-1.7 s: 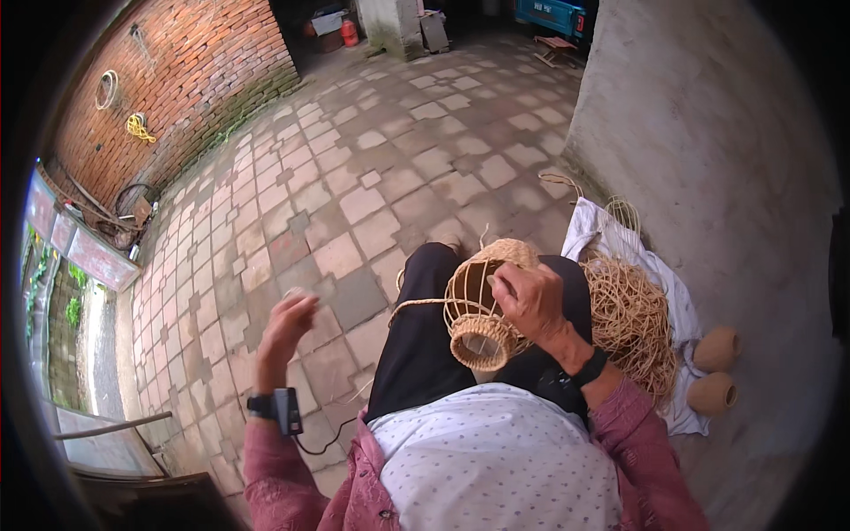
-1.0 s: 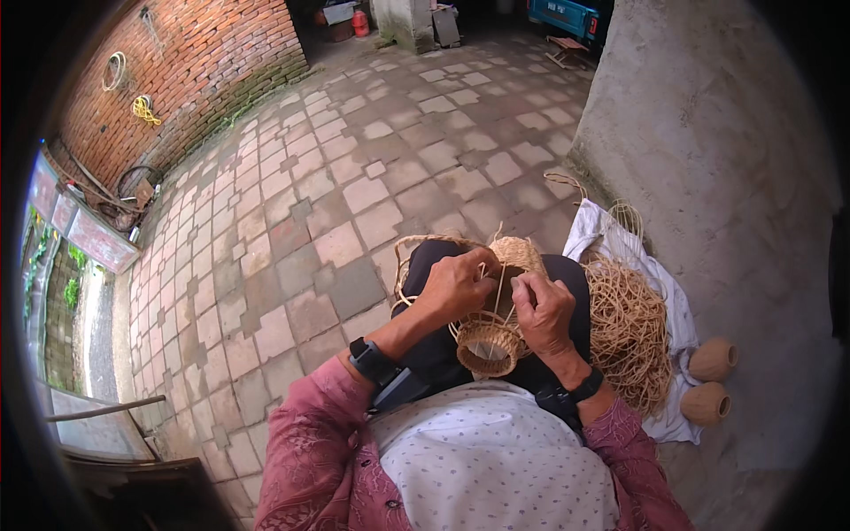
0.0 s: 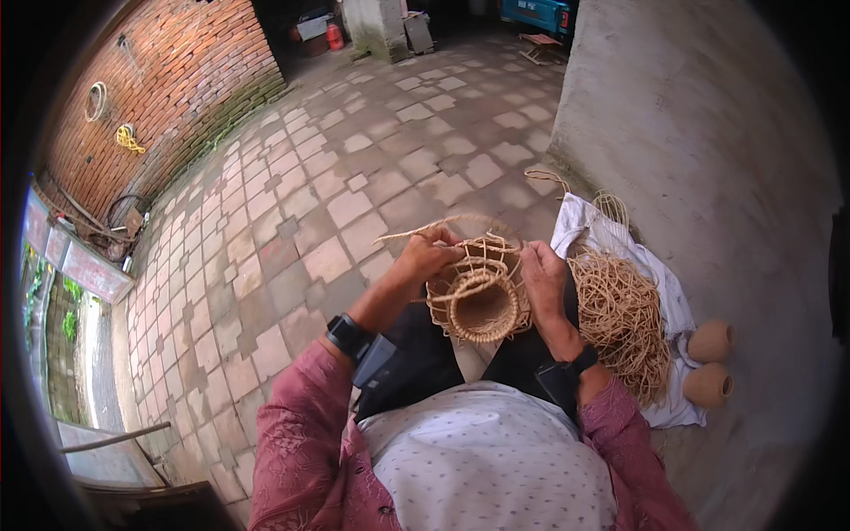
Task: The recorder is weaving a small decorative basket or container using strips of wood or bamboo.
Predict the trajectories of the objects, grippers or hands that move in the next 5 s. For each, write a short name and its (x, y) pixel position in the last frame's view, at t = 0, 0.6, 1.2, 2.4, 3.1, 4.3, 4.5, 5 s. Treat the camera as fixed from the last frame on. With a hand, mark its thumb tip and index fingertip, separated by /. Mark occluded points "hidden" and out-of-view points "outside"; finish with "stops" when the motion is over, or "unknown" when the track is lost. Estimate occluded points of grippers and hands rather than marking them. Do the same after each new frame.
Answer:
partly woven basket: (481, 288) (480, 298) (490, 299) (496, 298) (491, 295) (487, 305) (483, 285) (481, 302)
long weaving strand: (438, 223) (459, 246) (323, 309) (299, 325) (429, 304) (414, 301) (450, 275) (420, 248)
left hand: (457, 253)/(454, 248) (469, 273)/(473, 259) (205, 302)/(207, 287) (152, 330)/(151, 338) (431, 313)/(432, 299) (446, 326)/(446, 315) (446, 282)/(453, 282) (477, 270)/(475, 262)
right hand: (520, 248)/(518, 256) (522, 317)/(525, 305) (534, 323)/(537, 315) (537, 321)/(536, 315) (519, 320)/(524, 306) (461, 276)/(462, 270) (480, 265)/(487, 266) (499, 275)/(503, 278)

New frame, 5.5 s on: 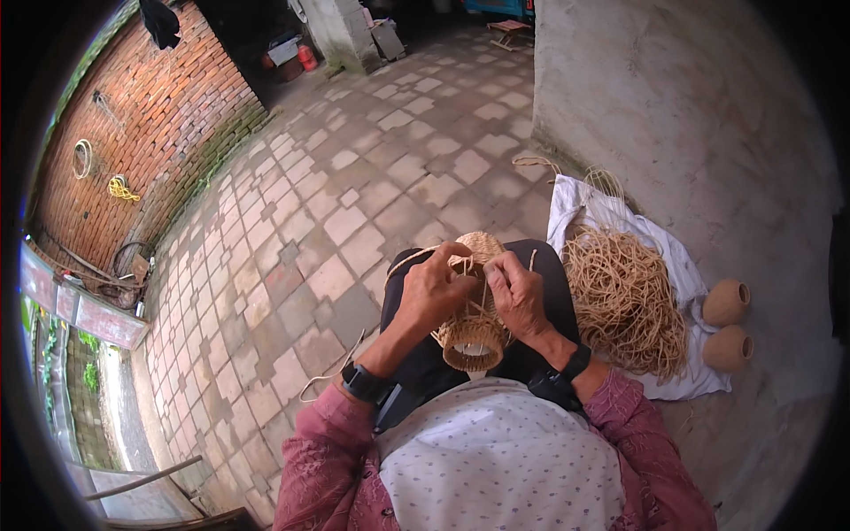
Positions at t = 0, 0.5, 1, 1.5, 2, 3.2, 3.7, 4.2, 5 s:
long weaving strand: (412, 256) (416, 269) (453, 241) (412, 294) (412, 277) (425, 296) (454, 285) (433, 286) (443, 276)
left hand: (463, 283)/(462, 261) (414, 288)/(416, 295) (459, 274)/(460, 268) (397, 308)/(385, 296) (394, 290)/(398, 294) (421, 311)/(408, 296) (449, 295)/(445, 290) (425, 292)/(418, 275) (434, 290)/(434, 283)
right hand: (490, 266)/(492, 269) (496, 263)/(499, 268) (512, 267)/(511, 276) (515, 268)/(515, 279) (476, 279)/(483, 278) (493, 278)/(507, 293) (495, 279)/(508, 293) (494, 278)/(507, 292) (499, 275)/(507, 286)

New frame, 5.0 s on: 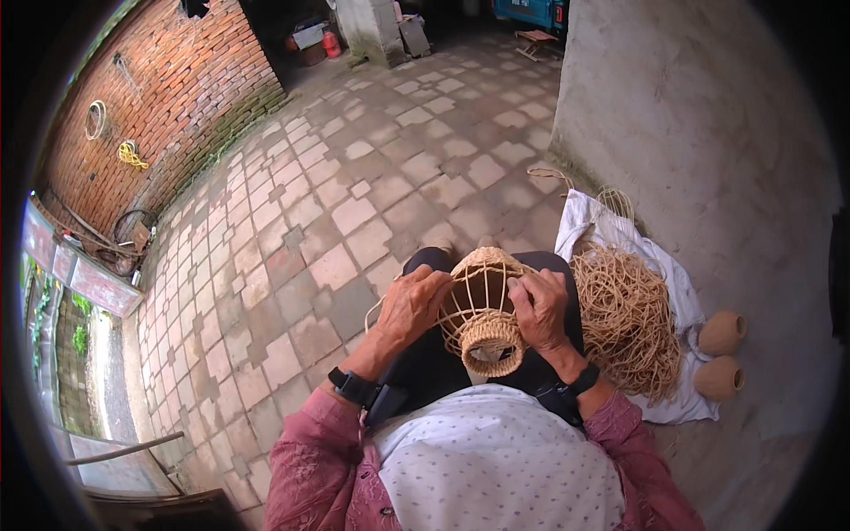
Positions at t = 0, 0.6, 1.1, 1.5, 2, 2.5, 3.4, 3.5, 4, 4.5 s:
long weaving strand: (454, 277) (454, 287) (387, 359) (410, 338) (411, 273) (417, 261) (409, 260) (408, 262) (407, 261) (425, 248)
left hand: (445, 290)/(445, 284) (430, 292)/(431, 284) (242, 404)/(237, 404) (412, 361)/(422, 359) (455, 281)/(467, 274) (475, 289)/(475, 286) (434, 313)/(432, 294) (446, 316)/(443, 300) (470, 317)/(468, 319) (470, 299)/(464, 306)
right hand: (514, 282)/(519, 293) (512, 282)/(518, 293) (520, 277)/(525, 282) (488, 288)/(493, 284) (518, 291)/(523, 301) (515, 288)/(519, 296) (532, 281)/(535, 296) (533, 282)/(535, 296) (550, 272)/(544, 290) (536, 295)/(534, 288)

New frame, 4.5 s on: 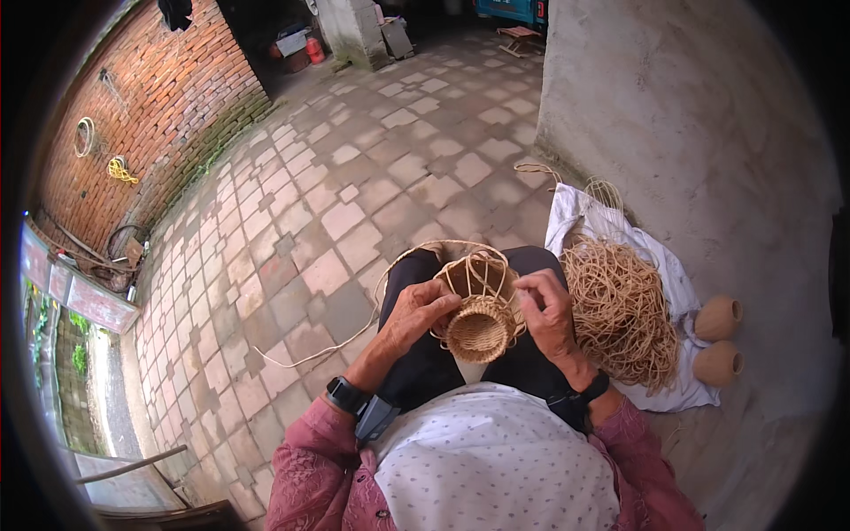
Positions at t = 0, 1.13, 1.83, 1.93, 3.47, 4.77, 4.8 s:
long weaving strand: (412, 250) (483, 244) (381, 282) (372, 285) (349, 308) (416, 262) (417, 263)
left hand: (458, 298)/(453, 305) (475, 269)/(473, 259) (329, 293)/(323, 283) (319, 295)/(311, 286) (237, 317)/(236, 314) (465, 292)/(464, 271) (465, 294)/(464, 273)
right hand: (524, 291)/(521, 285) (493, 308)/(482, 293) (505, 296)/(500, 290) (504, 295)/(500, 288) (506, 291)/(504, 285) (484, 280)/(484, 275) (485, 279)/(485, 275)

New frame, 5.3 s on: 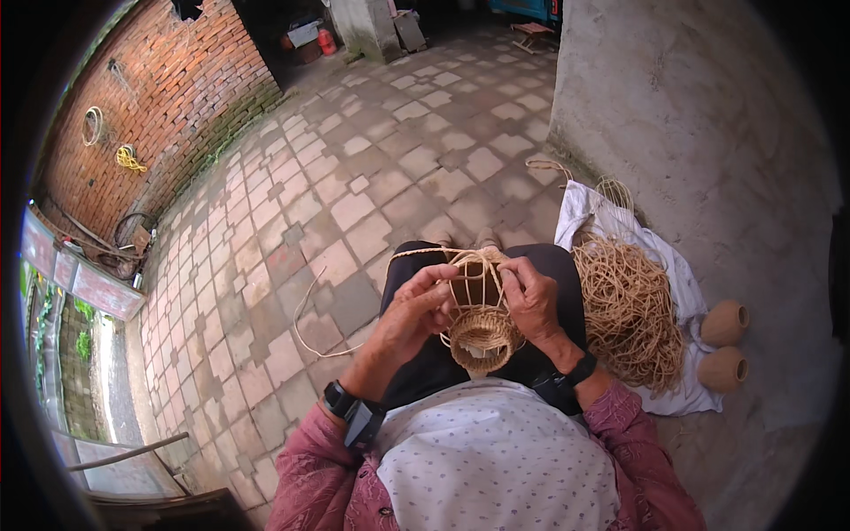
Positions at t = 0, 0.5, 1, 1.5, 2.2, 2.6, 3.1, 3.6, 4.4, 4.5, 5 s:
long weaving strand: (425, 251) (425, 250) (430, 251) (423, 247) (395, 300) (410, 291) (421, 249) (425, 236) (421, 256) (409, 261) (451, 237)
left hand: (447, 288)/(454, 275) (436, 270)/(445, 270) (468, 280)/(462, 277) (425, 301)/(438, 285) (339, 319)/(347, 317) (443, 319)/(450, 299) (464, 284)/(452, 286) (467, 282)/(466, 262) (415, 284)/(424, 278) (419, 267)/(428, 265) (468, 275)/(468, 268)
right hand: (506, 271)/(505, 271) (510, 275)/(508, 274) (514, 275)/(512, 273) (522, 264)/(519, 264) (534, 247)/(533, 242) (480, 265)/(476, 260) (492, 290)/(497, 289) (492, 285)/(496, 282) (517, 263)/(520, 262) (496, 273)/(500, 271) (493, 290)/(504, 286)

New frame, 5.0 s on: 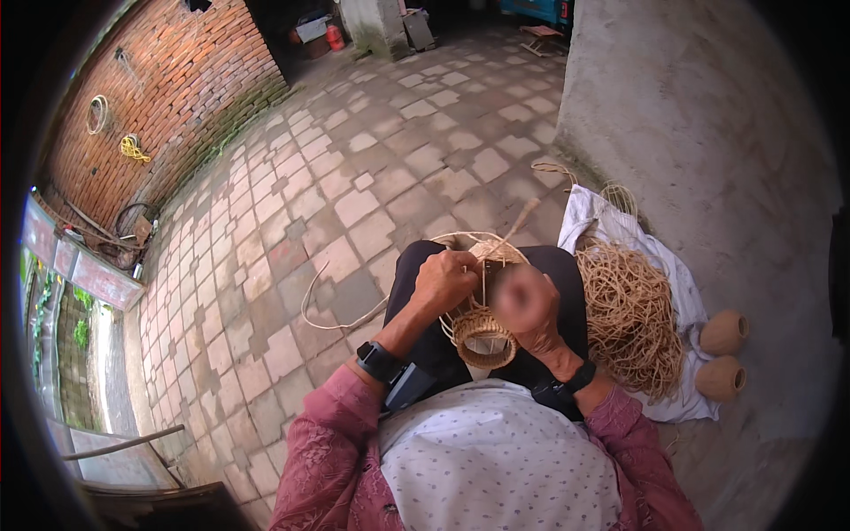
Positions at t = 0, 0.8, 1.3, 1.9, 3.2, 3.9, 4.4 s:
long weaving strand: (458, 236) (436, 288) (444, 296) (461, 244) (426, 265) (459, 251) (443, 294)
left hand: (475, 276)/(475, 269) (425, 304)/(434, 293) (449, 290)/(451, 293) (479, 268)/(484, 258) (450, 270)/(461, 268) (474, 273)/(471, 272) (419, 285)/(431, 272)
right hand: (500, 291)/(512, 288) (508, 275)/(511, 273) (491, 284)/(498, 276) (506, 282)/(520, 294) (518, 292)/(531, 300) (527, 301)/(532, 315) (533, 299)/(537, 311)

